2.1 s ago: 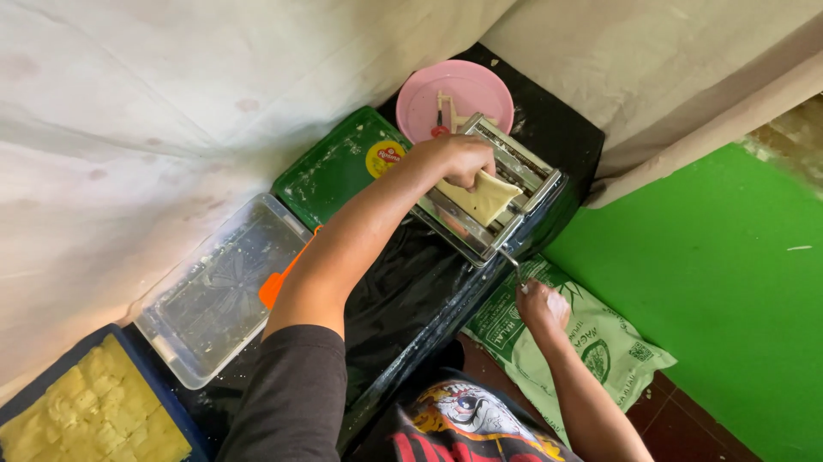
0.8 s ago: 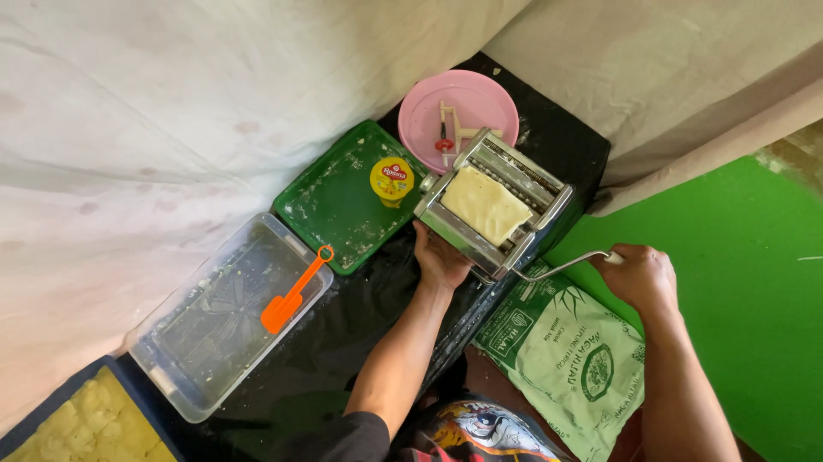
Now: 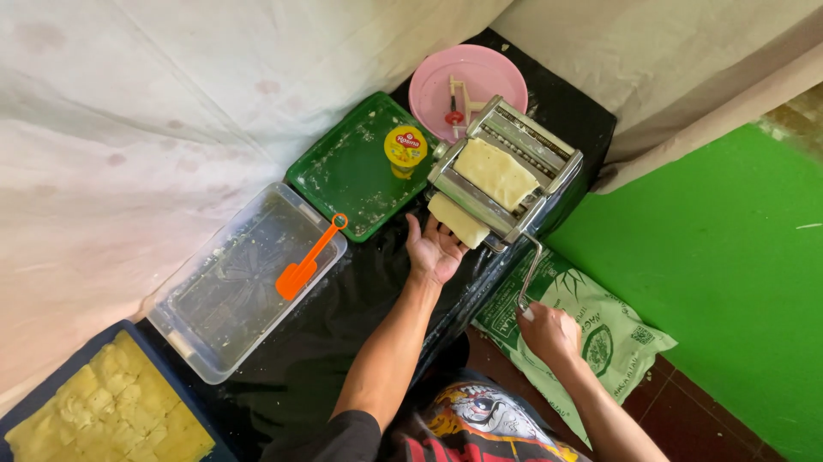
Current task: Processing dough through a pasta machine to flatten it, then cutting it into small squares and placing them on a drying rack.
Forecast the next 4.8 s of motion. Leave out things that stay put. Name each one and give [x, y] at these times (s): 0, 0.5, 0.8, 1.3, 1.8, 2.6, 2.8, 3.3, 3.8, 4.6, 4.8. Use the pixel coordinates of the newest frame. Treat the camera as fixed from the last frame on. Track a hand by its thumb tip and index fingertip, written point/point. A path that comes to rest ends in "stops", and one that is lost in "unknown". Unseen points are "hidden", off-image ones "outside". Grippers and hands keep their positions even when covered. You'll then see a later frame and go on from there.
pale dough sheet: [486, 182] [483, 198] [465, 222] [464, 221] [455, 241] [439, 240] [441, 242] [432, 256] [423, 266] [400, 297] [403, 292]
metal crank with white grip: [529, 278] [586, 257] [574, 240] [535, 273] [596, 253] [526, 281] [552, 275] [573, 243] [536, 292] [602, 309] [602, 309]
left hand: [407, 214]/[444, 199] [403, 228]/[441, 213] [403, 230]/[437, 216] [399, 230]/[435, 214] [388, 252]/[425, 237] [370, 256]/[405, 242] [369, 260]/[407, 245] [356, 275]/[395, 258] [345, 290]/[381, 269] [327, 334]/[352, 319] [321, 335]/[347, 321]
right hand: [519, 312]/[530, 319] [615, 255]/[623, 265] [592, 232]/[601, 242] [526, 309]/[536, 317] [625, 248]/[638, 261] [518, 315]/[530, 321] [553, 301]/[577, 317] [593, 237]/[602, 247] [521, 333]/[536, 340] [452, 261]/[453, 235] [459, 236]/[467, 230]

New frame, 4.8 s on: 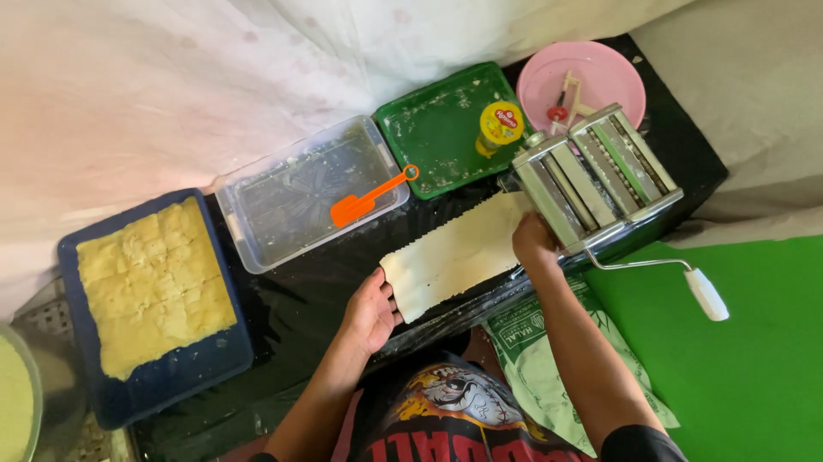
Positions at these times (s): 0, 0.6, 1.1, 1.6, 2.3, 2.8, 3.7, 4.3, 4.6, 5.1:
pale dough sheet: [458, 253] [460, 275] [446, 299] [410, 304] [397, 287] [394, 282] [427, 286] stops
left hand: [377, 270]/[401, 265] [388, 283]/[412, 278] [325, 318]/[363, 308] [308, 329]/[326, 310] [342, 357]/[331, 321] [347, 357]/[336, 320] [410, 348]/[399, 311] [459, 322]/[444, 289] [443, 318]/[421, 291] [422, 323]/[396, 303]
right hand: [521, 215]/[529, 212] [517, 254]/[520, 246] [524, 256]/[527, 249] [489, 268]/[497, 249] [374, 337]/[377, 299] [376, 339]/[378, 301] [437, 309]/[445, 274] [480, 302]/[484, 264] [483, 294]/[488, 257] [490, 289]/[487, 258]

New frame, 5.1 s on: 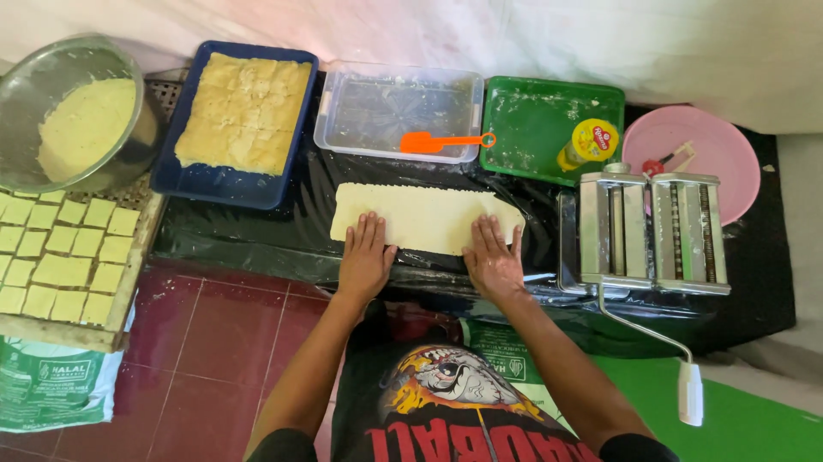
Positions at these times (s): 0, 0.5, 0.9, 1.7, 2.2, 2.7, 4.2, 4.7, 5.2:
orange plastic spatula: [442, 142] [442, 142] [442, 142] [442, 142] [466, 136] [405, 204] [394, 218] stops
left hand: [394, 248]/[381, 219] [393, 250]/[376, 220] [374, 247]/[359, 215] [346, 242]/[338, 208] [336, 233]/[328, 208] [345, 225]/[347, 202] [344, 222]/[344, 202] stops
right hand: [468, 250]/[480, 221] [471, 262]/[487, 228] [445, 259]/[463, 227] [397, 200]/[393, 186] [455, 143]/[448, 137] [384, 209]/[390, 206] [355, 217]/[360, 213] stops

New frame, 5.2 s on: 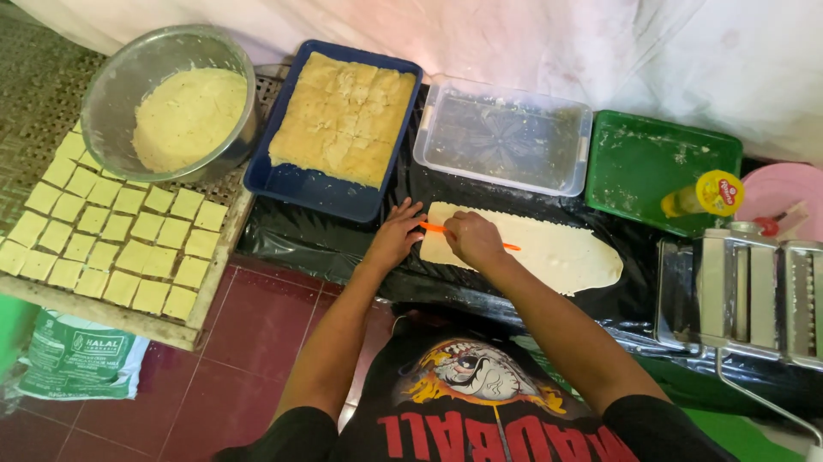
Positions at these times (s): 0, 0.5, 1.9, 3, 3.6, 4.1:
orange plastic spatula: [467, 236] [492, 242] [632, 272] [537, 253] [463, 240] [491, 278]
right hand: [447, 234]/[451, 234] [472, 241]/[475, 240] [618, 270]/[612, 265] [527, 253]/[518, 250] [452, 232]/[451, 234] [489, 264]/[494, 267]

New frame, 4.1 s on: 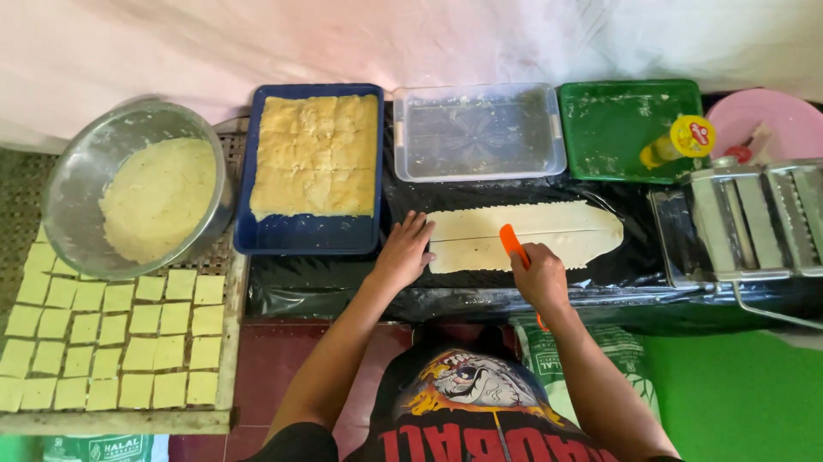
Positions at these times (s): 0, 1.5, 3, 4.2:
orange plastic spatula: [522, 266] [476, 202] [539, 209] [637, 217]
left hand: [432, 257]/[433, 223] [419, 219]/[421, 201] [411, 227]/[417, 205] [406, 237]/[415, 211]
right hand: [515, 253]/[520, 254] [450, 205]/[452, 202] [514, 211]/[516, 208] [611, 216]/[611, 209]

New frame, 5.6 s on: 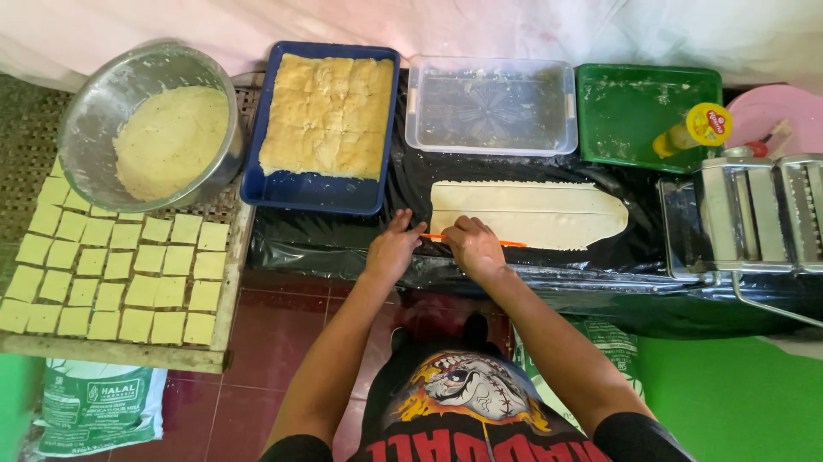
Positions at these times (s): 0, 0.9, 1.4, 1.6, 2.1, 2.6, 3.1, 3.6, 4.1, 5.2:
orange plastic spatula: [472, 240] [493, 243] [541, 246] [568, 244] [637, 246] [628, 249] [469, 231] [444, 206] [439, 226] [466, 211]
left hand: [419, 243]/[424, 224] [406, 249]/[412, 228] [409, 246]/[415, 227] [412, 246]/[417, 227] [416, 245]/[421, 225] [412, 249]/[417, 229] [428, 238]/[431, 179] [418, 229]/[432, 167] [417, 222]/[432, 165] [429, 203]/[456, 161]
right hand: [448, 241]/[445, 236] [468, 245]/[466, 243] [515, 246]/[513, 241] [541, 246]/[539, 241] [608, 246]/[607, 240] [614, 248]/[616, 240] [465, 215]/[471, 220] [442, 188]/[448, 192] [437, 210]/[443, 216] [463, 194]/[469, 200]

